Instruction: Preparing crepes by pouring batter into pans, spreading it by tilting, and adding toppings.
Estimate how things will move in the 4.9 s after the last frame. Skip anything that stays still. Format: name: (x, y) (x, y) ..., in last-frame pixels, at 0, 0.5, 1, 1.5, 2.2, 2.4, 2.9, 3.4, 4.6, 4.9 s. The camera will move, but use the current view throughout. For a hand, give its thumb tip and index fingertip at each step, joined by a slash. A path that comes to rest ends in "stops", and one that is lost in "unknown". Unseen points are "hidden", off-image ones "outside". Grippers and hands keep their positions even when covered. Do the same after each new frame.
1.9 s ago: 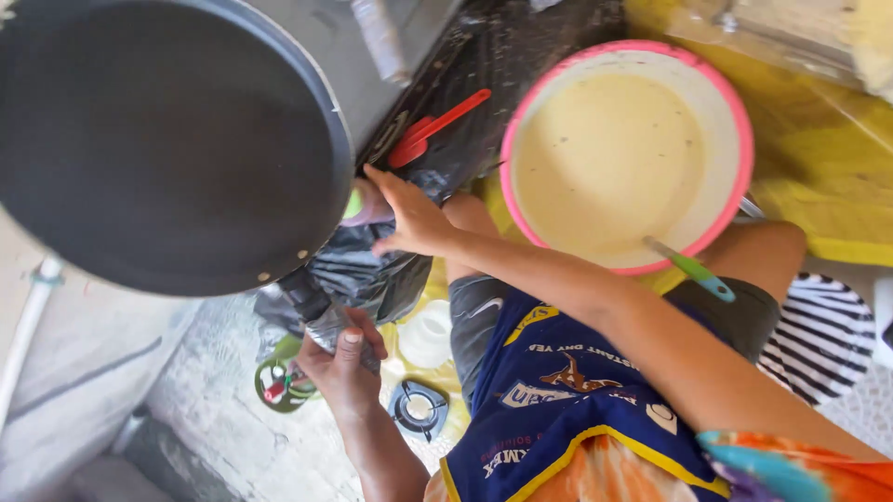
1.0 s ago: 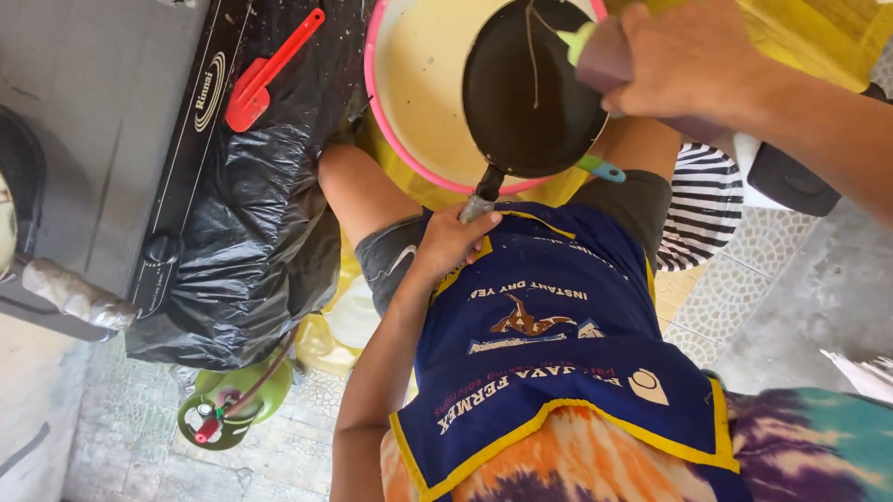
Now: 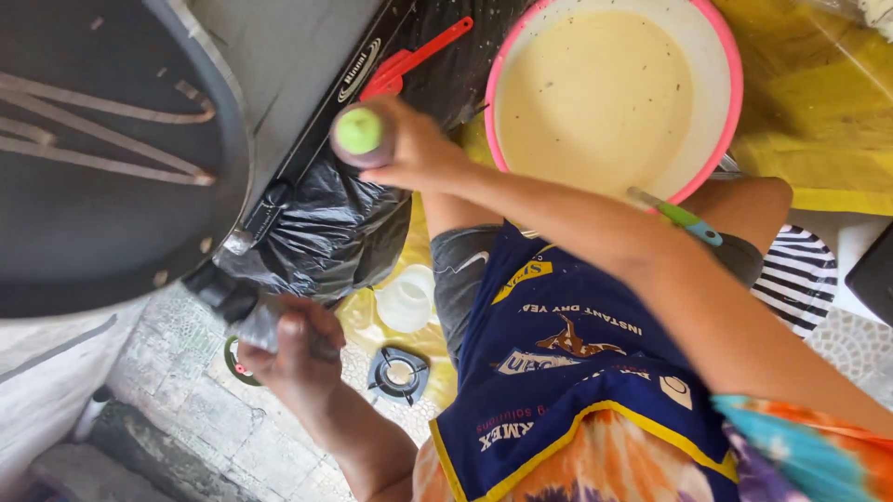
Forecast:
black frying pan with wrapped handle: (91, 146) (416, 69) (558, 87) (573, 76) (552, 63) (554, 64) (648, 63) (663, 93) (612, 99) (608, 104)
squeeze bottle of chocolate sauce with green cap: (368, 137) (324, 151) stops
metal ladle with green handle: (667, 212) (667, 212) (746, 151) (748, 148) (758, 52) (740, 60) (738, 93) (776, 78) (649, 190) (640, 196)
left hand: (294, 315)/(301, 306) (446, 241)/(444, 247) (507, 197)/(495, 215) (508, 164)/(492, 188) (482, 173)/(497, 198) (523, 193)/(536, 209) (564, 145)/(564, 183) (566, 208)/(552, 220) (506, 181)/(486, 186) (512, 181)/(488, 188)
right hand: (373, 175)/(365, 108) (567, 174)/(579, 157) (755, 170)/(760, 173) (788, 194)/(813, 166) (786, 132)/(804, 76) (794, 137)/(801, 88) (783, 173)/(798, 123) (800, 172)/(834, 126) (682, 222)/(684, 209) (665, 217)/(677, 222)

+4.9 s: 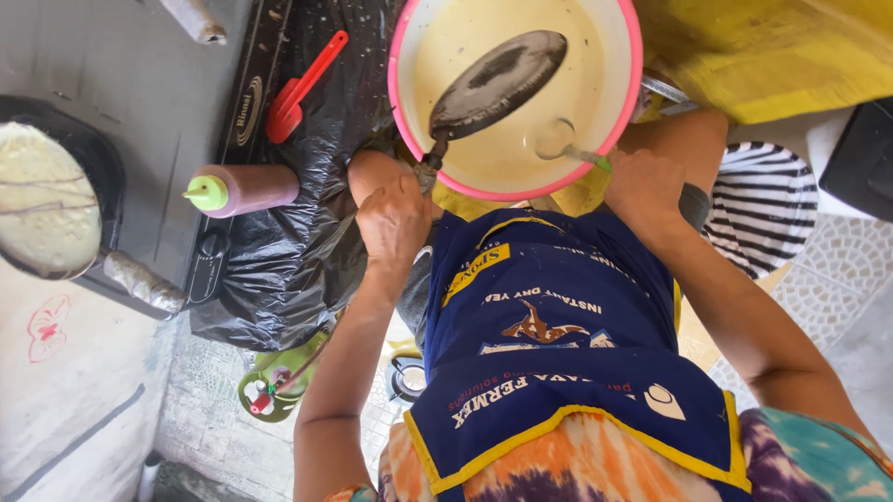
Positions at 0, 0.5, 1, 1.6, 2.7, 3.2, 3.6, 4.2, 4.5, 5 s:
black frying pan with wrapped handle: (498, 84) (494, 72) (459, 119) outside (180, 43) stops
black frying pan with wrapped handle: (195, 20) (195, 20) outside outside outside outside (18, 245) (258, 180) (519, 147) (554, 136)
squeeze bottle of chocolate sauce with green cap: (244, 188) (244, 188) (244, 188) (244, 188) (244, 188) (244, 188) (244, 188) (380, 156) (599, 166) (718, 223)
metal ladle with green handle: (582, 155) (592, 169) (597, 179) (603, 191) stops
left hand: (432, 181)/(409, 194) (439, 182)/(418, 195) (452, 222)/(451, 242) outside/(186, 11) (429, 188)/(414, 203) (503, 138)/(465, 80) (291, 311)/(282, 304) (329, 314)/(341, 324) (469, 265)/(464, 288) (494, 258)/(485, 280)
right hand: (610, 171)/(624, 173) (602, 173)/(610, 151) outside outside outside outside/(522, 63) (303, 202)/(284, 175) (358, 206)/(351, 124) (567, 202)/(594, 139) (658, 231)/(702, 171)

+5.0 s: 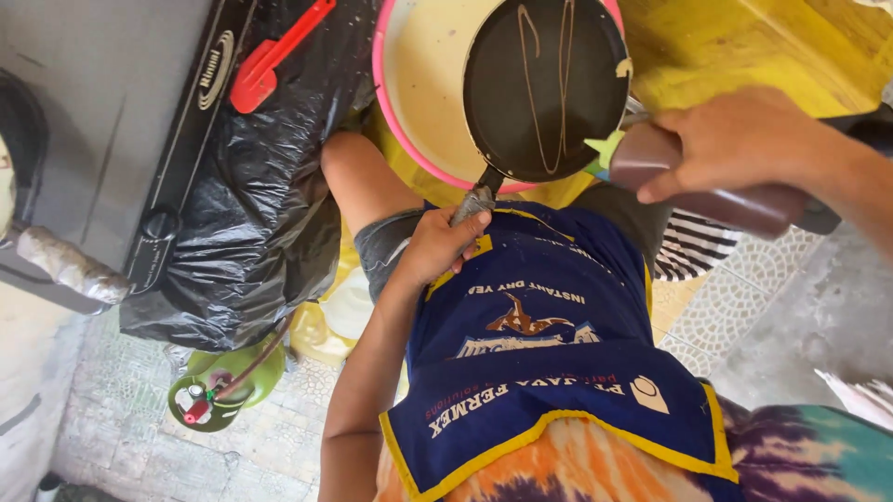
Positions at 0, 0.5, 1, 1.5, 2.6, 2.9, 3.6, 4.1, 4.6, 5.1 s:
black frying pan with wrapped handle: (546, 86) outside (124, 64) (578, 80) (756, 173) (757, 191) (664, 107) (404, 87) (451, 78) (463, 46)
squeeze bottle of chocolate sauce with green cap: (698, 179) (283, 97) (234, 141) (196, 177) stops
metal ladle with green handle: (597, 170) (597, 170) (597, 170) (597, 170) (597, 170) (597, 170) (582, 152) (572, 140) (625, 107) (568, 68)
left hand: (484, 215)/(472, 240) (194, 313)/(205, 306) (279, 283)/(286, 287) (489, 252)/(480, 260) (652, 243)/(619, 248) (654, 251)/(625, 258) (561, 226)/(547, 240) (400, 217)/(391, 239) (407, 168)/(375, 168) (412, 137)/(410, 171)
right hand: (645, 184)/(683, 128) (293, 151)/(261, 54) outside (785, 163)/(796, 146) (790, 203)/(768, 206) (786, 223)/(794, 209) (754, 197)/(799, 158) (617, 124)/(622, 150) (712, 137)/(710, 104) (660, 116)/(650, 79)

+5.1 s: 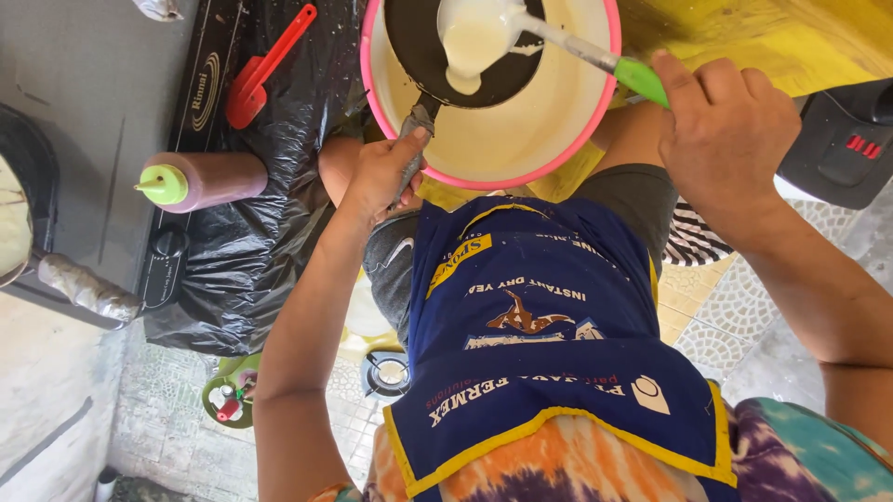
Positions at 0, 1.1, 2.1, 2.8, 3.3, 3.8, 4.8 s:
black frying pan with wrapped handle: (465, 35) (528, 14) (498, 49) (469, 55) (482, 59) (439, 62) outside
black frying pan with wrapped handle: (11, 220) (11, 220) (11, 220) (11, 220) (11, 220) (11, 220) outside
metal ladle with green handle: (572, 46) (585, 37) (660, 23) (554, 136) (557, 148) (574, 170) (574, 170)
left hand: (418, 131)/(419, 167) (463, 111)/(473, 153) (452, 167)/(430, 186) (408, 156)/(379, 180) (406, 166)/(402, 179) (435, 190)/(420, 204) (54, 287)/(104, 277)
right hand: (676, 90)/(662, 50) (673, 98)/(674, 40) (720, 102)/(740, 58) (594, 154)/(592, 152) (571, 169)/(584, 157) (220, 326)/(209, 290) (357, 175)/(304, 161)

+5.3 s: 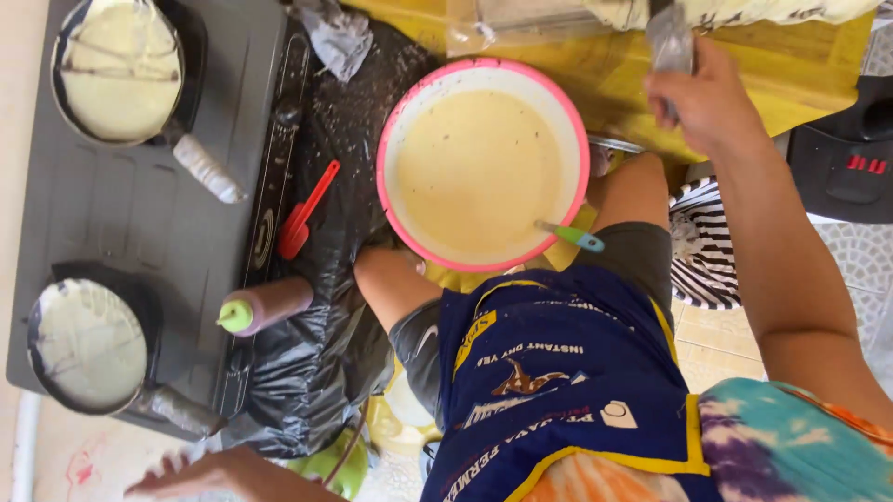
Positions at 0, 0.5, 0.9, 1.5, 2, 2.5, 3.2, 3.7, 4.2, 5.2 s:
black frying pan with wrapped handle: (663, 7) outside (216, 154) (103, 490) (446, 204) (528, 193) (58, 398) (263, 209) (410, 182) (412, 159)
squeeze bottle of chocolate sauce with green cap: (268, 304) (268, 304) (268, 304) (241, 328) (534, 240) (632, 214) (282, 300) (258, 324) stops
metal ladle with green handle: (565, 233) (565, 233) (565, 233) (565, 233) (565, 233) (565, 233) (565, 233) (565, 233) (562, 177) (520, 159)
left hand: (146, 466)/(175, 400) (236, 470)/(209, 444) (470, 274)/(422, 237) outside (438, 344)/(440, 362) (495, 320)/(497, 334) (256, 469)/(255, 457) (356, 356)/(367, 365) (414, 289)/(417, 307) (395, 251)/(404, 272)
right hand: (654, 80)/(653, 52) outside (431, 203)/(424, 271) (246, 365)/(226, 314) (500, 283)/(516, 212) (599, 239)/(637, 186) (306, 324)/(270, 286) (466, 227)/(468, 220) (594, 178)/(601, 176) (604, 186)/(578, 156)

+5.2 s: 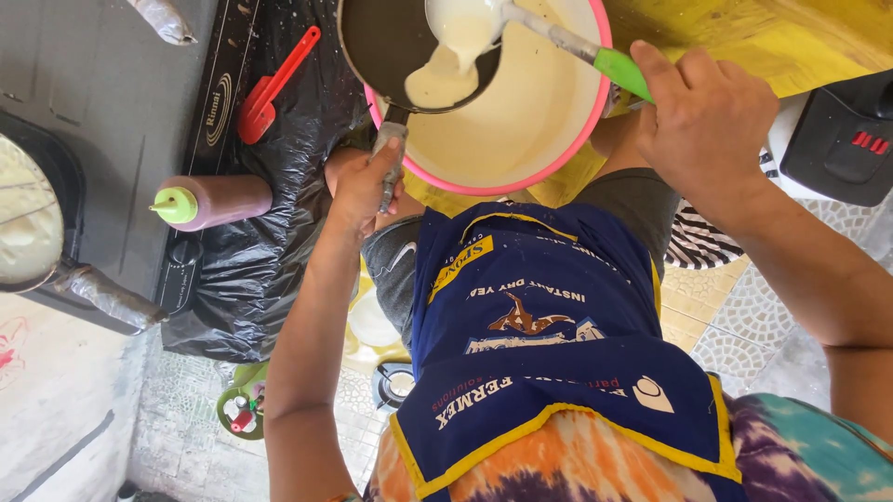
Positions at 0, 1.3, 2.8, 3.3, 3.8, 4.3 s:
black frying pan with wrapped handle: (419, 42) (515, 68) (476, 24) (464, 47) (486, 44) (481, 40)
metal ladle with green handle: (565, 39) (580, 60) (636, 81) (582, 129) (561, 149) hidden
left hand: (390, 142)/(397, 169) (475, 171)/(462, 200) (458, 167)/(458, 176) (412, 167)/(379, 178) (415, 161)/(388, 178) (416, 154)/(381, 165)
right hand: (658, 91)/(641, 42) (645, 122)/(648, 79) (723, 160)/(729, 112) (636, 170)/(634, 150) (592, 171)/(591, 174) (532, 167)/(531, 137)

